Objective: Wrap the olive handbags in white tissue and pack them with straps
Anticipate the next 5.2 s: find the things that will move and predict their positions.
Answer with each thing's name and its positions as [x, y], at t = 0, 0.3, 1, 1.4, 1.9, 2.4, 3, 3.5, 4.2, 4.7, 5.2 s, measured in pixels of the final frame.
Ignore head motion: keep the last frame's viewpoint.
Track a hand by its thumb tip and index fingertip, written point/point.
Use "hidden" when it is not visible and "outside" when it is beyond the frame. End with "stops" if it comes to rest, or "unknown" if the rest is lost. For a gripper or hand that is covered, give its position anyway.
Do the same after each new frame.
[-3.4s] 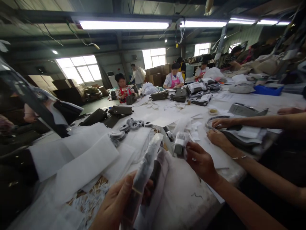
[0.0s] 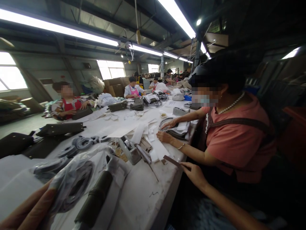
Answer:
olive handbag wrapped in white tissue: hidden [87, 221] outside outside outside outside outside outside outside outside outside
coiled strap in plastic wrap: hidden [73, 180] [68, 185] [72, 185] [73, 185] [76, 181] [68, 184] [74, 184] [78, 181] [75, 183] [77, 182]
brown and white cardboard strip: [173, 162] [159, 161] [91, 192] [90, 196] [77, 208] [57, 205] [31, 203] [52, 208] [62, 206] [56, 212] [58, 205]
right hand: [182, 164]/[180, 163] [161, 167]/[159, 167] [97, 195]/[98, 195] [83, 201]/[83, 200] [64, 211]/[59, 210] [61, 203]/[62, 205] [60, 205]/[57, 207] [64, 213]/[59, 202] [59, 212]/[70, 211] [58, 222]/[61, 225] [82, 194]/[83, 199]

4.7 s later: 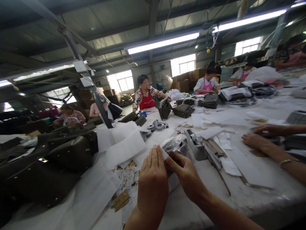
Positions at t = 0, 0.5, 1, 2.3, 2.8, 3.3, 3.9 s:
olive handbag wrapped in white tissue: [172, 179] [166, 176] [168, 161] [166, 171] [168, 173] [168, 169] [165, 168]
coiled strap in plastic wrap: [171, 144] [170, 145] [162, 138] [167, 143] [170, 146] stops
brown and white cardboard strip: [164, 153] [162, 151] [157, 143] [162, 149] [164, 153] stops
left hand: [162, 164]/[163, 146] [164, 155]/[159, 143] [161, 144]/[155, 138] [164, 154]/[160, 143] [167, 160]/[162, 147] [167, 160]/[162, 148] [169, 164]/[163, 147]
right hand: [167, 157]/[165, 161] [173, 153]/[170, 156] unknown

